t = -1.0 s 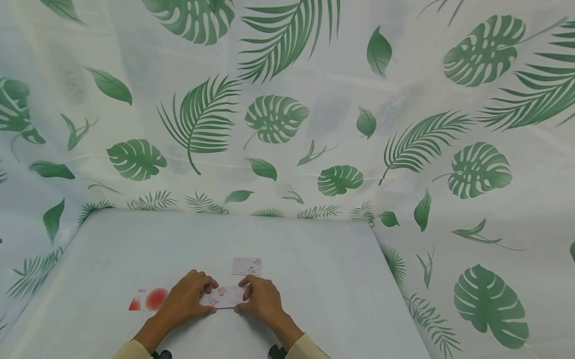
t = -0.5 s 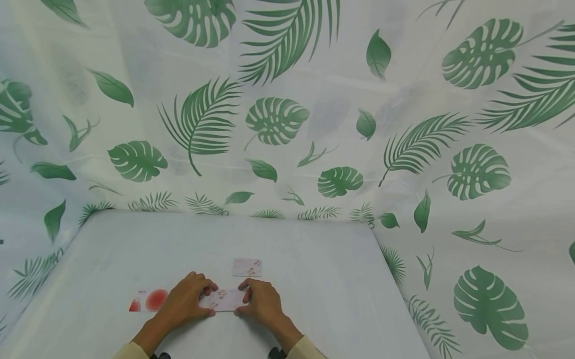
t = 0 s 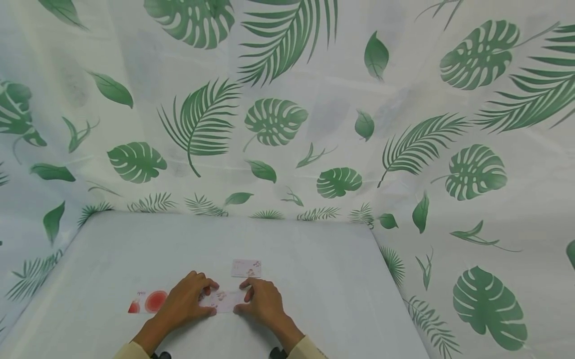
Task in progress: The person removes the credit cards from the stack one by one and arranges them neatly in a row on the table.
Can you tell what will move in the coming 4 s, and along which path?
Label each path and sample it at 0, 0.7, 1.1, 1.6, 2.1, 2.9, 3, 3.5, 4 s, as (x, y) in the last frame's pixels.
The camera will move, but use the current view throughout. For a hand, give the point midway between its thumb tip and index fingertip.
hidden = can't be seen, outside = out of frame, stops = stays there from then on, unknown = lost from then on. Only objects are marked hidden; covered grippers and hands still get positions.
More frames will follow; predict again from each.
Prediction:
left hand: (227, 298) (235, 284) (237, 279) (242, 274) (246, 270) stops
right hand: (249, 298) (258, 283) (262, 278) (264, 274) (267, 270) stops

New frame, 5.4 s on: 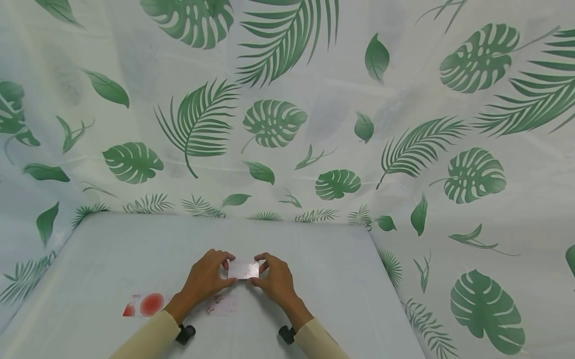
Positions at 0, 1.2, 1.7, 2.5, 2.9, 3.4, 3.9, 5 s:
pale pink floral card: (243, 269) (248, 276) (252, 280) (257, 286) (258, 289) (260, 293) (262, 297) (263, 302)
left hand: (246, 269) (250, 277) (254, 280) (259, 286) (260, 289) (261, 294) (262, 297) (262, 301)
right hand: (262, 268) (267, 276) (270, 279) (275, 285) (277, 289) (278, 294) (281, 297) (281, 302)

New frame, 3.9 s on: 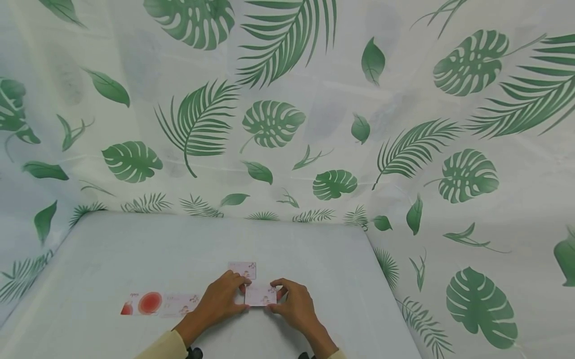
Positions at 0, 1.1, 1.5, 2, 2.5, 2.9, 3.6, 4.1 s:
left hand: (260, 295) (260, 300) (260, 301) (258, 294) (253, 288) (249, 285) (245, 277) (241, 272)
right hand: (279, 295) (279, 300) (278, 300) (276, 291) (273, 286) (271, 283) (267, 278) (265, 275)

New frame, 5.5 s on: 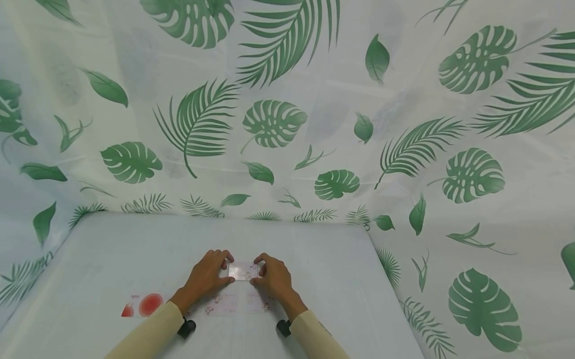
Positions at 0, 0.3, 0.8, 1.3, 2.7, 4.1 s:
pale pink floral card: (243, 270) (242, 271) (242, 272) (242, 272) (254, 274) (268, 281)
left hand: (244, 269) (244, 269) (244, 270) (245, 272) (257, 274) (269, 280)
right hand: (263, 270) (263, 271) (262, 271) (261, 272) (271, 273) (285, 281)

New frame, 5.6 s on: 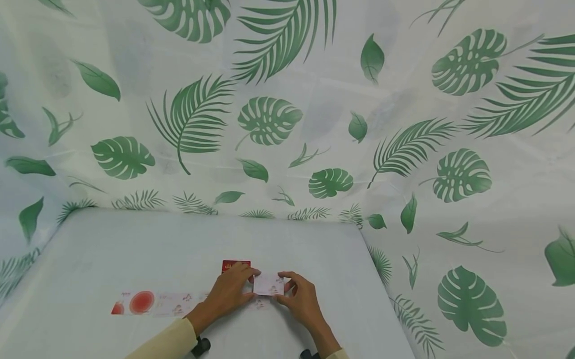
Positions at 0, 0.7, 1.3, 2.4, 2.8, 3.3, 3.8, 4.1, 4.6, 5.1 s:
pale pink floral card: (269, 285) (270, 288) (270, 289) (273, 290) (276, 289) (280, 290) (281, 291) (282, 291) stops
left hand: (269, 284) (270, 286) (270, 287) (274, 288) (277, 287) (281, 289) (282, 291) (283, 291) stops
right hand: (286, 284) (287, 287) (287, 288) (291, 289) (294, 287) (297, 289) (298, 290) (299, 290) stops

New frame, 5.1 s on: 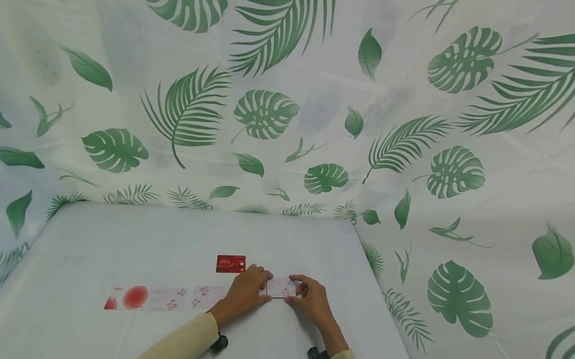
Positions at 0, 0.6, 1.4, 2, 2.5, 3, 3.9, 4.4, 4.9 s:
left hand: (283, 286) (285, 288) (285, 289) (280, 283) (269, 279) (261, 277) (249, 276) (251, 275) (249, 270)
right hand: (298, 286) (301, 287) (299, 289) (298, 281) (286, 280) (282, 280) (273, 282) (274, 283) (268, 276)

